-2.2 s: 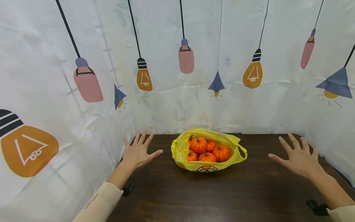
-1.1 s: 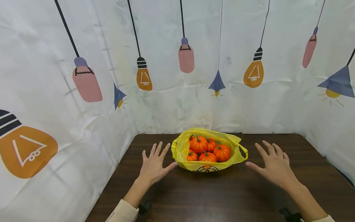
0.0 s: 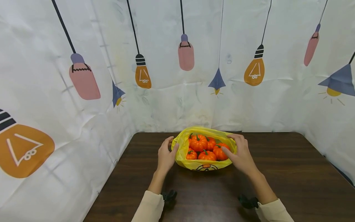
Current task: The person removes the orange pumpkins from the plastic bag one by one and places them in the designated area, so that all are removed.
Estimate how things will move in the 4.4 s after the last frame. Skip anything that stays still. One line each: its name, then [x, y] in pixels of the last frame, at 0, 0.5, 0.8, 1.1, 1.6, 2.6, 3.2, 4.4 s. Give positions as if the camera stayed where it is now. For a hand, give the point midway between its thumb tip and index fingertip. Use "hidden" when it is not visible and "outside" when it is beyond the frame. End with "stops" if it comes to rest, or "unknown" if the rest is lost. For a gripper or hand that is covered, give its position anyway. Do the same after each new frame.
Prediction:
small orange pumpkin: [221, 152] [221, 152] [221, 152] [221, 152] [221, 150] [220, 150] [220, 151] [237, 139]
left hand: [170, 141] [172, 143] [172, 146] [172, 147] [171, 149] [174, 147] [173, 148] [172, 149]
right hand: [220, 143] [218, 143] [220, 144] [220, 146] [220, 148] [217, 151] [216, 151] [235, 139]

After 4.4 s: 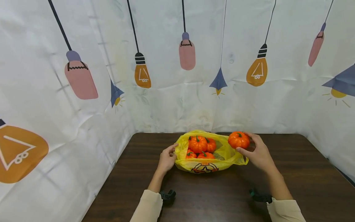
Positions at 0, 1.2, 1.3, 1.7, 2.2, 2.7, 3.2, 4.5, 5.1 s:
small orange pumpkin: [239, 141] [254, 140] [254, 139] [256, 140] [258, 141] [259, 146] stops
right hand: [237, 141] [254, 139] [254, 140] [256, 140] [257, 141] [259, 146] [259, 151] [258, 148] [257, 148]

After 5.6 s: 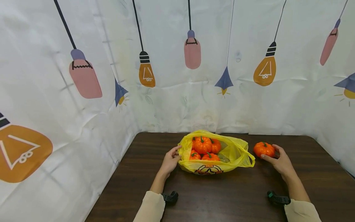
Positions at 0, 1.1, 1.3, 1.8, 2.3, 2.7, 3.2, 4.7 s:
right hand: [265, 150] [263, 133] [254, 133] [227, 142] [214, 154] [211, 156] [208, 159] [207, 161]

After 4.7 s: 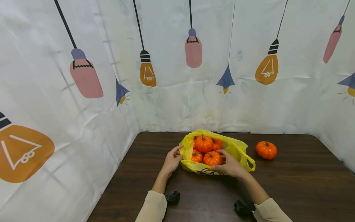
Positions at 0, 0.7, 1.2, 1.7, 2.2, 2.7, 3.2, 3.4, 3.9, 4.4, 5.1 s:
small orange pumpkin: [212, 159] [218, 157] [222, 154] [223, 152] [223, 149] [227, 146] [233, 143] [236, 142] [247, 138] [260, 136] [278, 137]
right hand: [209, 160] [215, 157] [219, 154] [220, 151] [221, 148] [225, 145] [231, 142] [234, 140] [247, 136] [260, 134] [279, 135]

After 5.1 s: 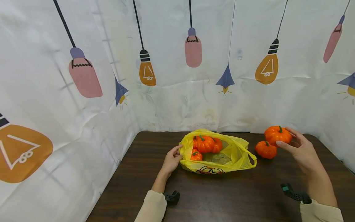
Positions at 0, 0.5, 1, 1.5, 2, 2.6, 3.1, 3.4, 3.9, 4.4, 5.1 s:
small orange pumpkin: [278, 136] [282, 137] [286, 140] [290, 145] [291, 149] [289, 152] stops
right hand: [279, 135] [282, 136] [286, 139] [292, 143] [294, 147] [291, 149] [290, 151] [290, 151] [290, 151] [292, 151] [305, 144]

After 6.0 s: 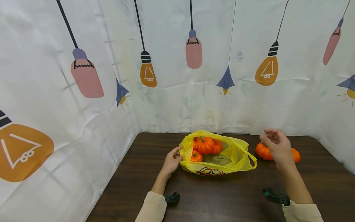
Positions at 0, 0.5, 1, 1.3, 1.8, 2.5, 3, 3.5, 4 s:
right hand: [258, 135] [232, 143] [216, 150] [212, 151] [206, 149] [203, 145] [204, 146] stops

